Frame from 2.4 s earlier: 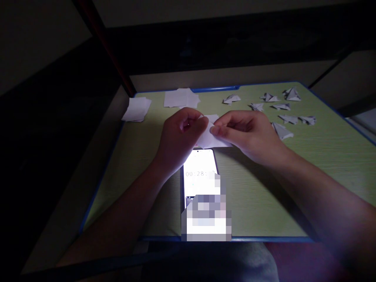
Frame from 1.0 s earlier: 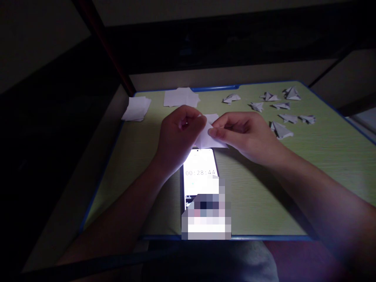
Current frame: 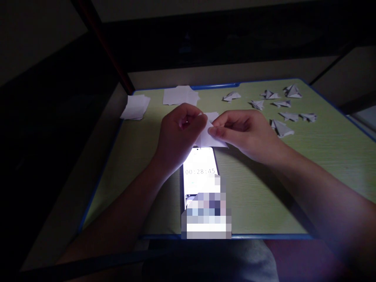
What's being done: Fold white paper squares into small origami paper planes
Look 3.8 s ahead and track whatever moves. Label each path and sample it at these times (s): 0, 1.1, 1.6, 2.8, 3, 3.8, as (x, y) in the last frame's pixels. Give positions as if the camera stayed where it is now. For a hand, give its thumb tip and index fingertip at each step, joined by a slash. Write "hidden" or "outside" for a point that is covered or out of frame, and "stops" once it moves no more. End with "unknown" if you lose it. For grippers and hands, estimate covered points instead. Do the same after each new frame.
white paper folded into a triangle: (207, 136) (206, 136) (206, 135) (202, 132) (202, 132) (197, 128)
left hand: (202, 119)/(201, 124) (202, 119)/(201, 124) (205, 117)/(202, 124) (201, 115)/(198, 120) (200, 114)/(197, 119) (194, 111)/(191, 117)

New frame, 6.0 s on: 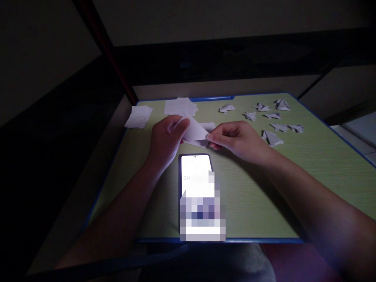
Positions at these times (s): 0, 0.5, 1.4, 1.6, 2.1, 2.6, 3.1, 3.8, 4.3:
white paper folded into a triangle: (193, 130) (193, 126) (193, 126) (192, 126) (197, 131) (197, 131) (197, 131) (198, 132) (201, 132)
left hand: (191, 120)/(189, 127) (190, 120)/(190, 125) (189, 120)/(189, 126) (188, 119)/(186, 126) (195, 124)/(193, 129) (194, 124)/(192, 128) (195, 124)/(193, 129) (197, 126)/(195, 129) (200, 127)/(198, 132)

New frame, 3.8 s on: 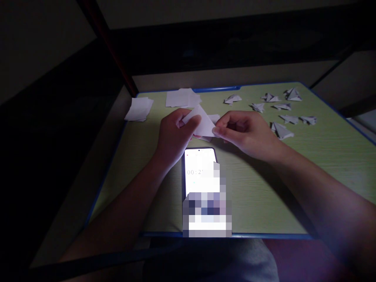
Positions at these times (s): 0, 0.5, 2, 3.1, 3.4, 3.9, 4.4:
white paper folded into a triangle: (203, 123) (206, 123) (206, 125) (209, 129) (210, 129) (213, 132) (215, 135)
left hand: (201, 117)/(199, 121) (205, 118)/(202, 123) (206, 119)/(203, 124) (208, 124)/(205, 127) (209, 124)/(206, 128) (211, 128)/(207, 131) (214, 130)/(209, 133)
right hand: (211, 131)/(218, 135) (211, 131)/(219, 134) (211, 131)/(220, 132) (210, 133)/(221, 133) (211, 132)/(221, 133) (214, 130)/(223, 135) (217, 132)/(226, 139)

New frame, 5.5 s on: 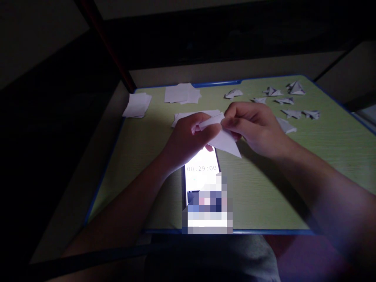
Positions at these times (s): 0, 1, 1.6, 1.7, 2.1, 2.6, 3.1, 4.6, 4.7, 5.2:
white paper folded into a triangle: (221, 135) (210, 122) (206, 117) (206, 117) (206, 115) (205, 115) (204, 113) (206, 115) (207, 114) (211, 122)
left hand: (219, 129)/(216, 134) (206, 110)/(203, 121) (203, 105)/(201, 117) (202, 106)/(200, 118) (199, 106)/(199, 118) (199, 105)/(199, 117) (198, 105)/(198, 116) (203, 106)/(201, 117) (204, 105)/(202, 117) (206, 116)/(203, 123)
right hand: (221, 124)/(231, 132) (214, 124)/(227, 134) (214, 120)/(227, 134) (213, 120)/(227, 134) (216, 113)/(225, 135) (218, 111)/(225, 138) (217, 113)/(225, 139) (213, 119)/(227, 133) (214, 119)/(227, 132) (213, 125)/(226, 130)

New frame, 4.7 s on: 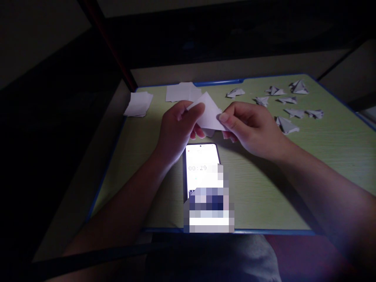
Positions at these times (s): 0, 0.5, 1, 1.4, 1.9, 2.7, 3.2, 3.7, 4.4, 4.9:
white paper folded into a triangle: (209, 113) (212, 121) (219, 124) (220, 128) (222, 137) stops
left hand: (205, 104)/(203, 116) (207, 114)/(204, 122) (217, 118)/(213, 125) (221, 117)/(213, 127) (222, 126)/(212, 134) (226, 127)/(215, 137) (224, 127)/(215, 136) (225, 127)/(216, 136) (226, 127)/(217, 137) (227, 125)/(216, 135)
right hand: (215, 118)/(228, 131) (214, 124)/(227, 129) (220, 122)/(232, 132) (218, 125)/(235, 135) (221, 118)/(233, 129) stops

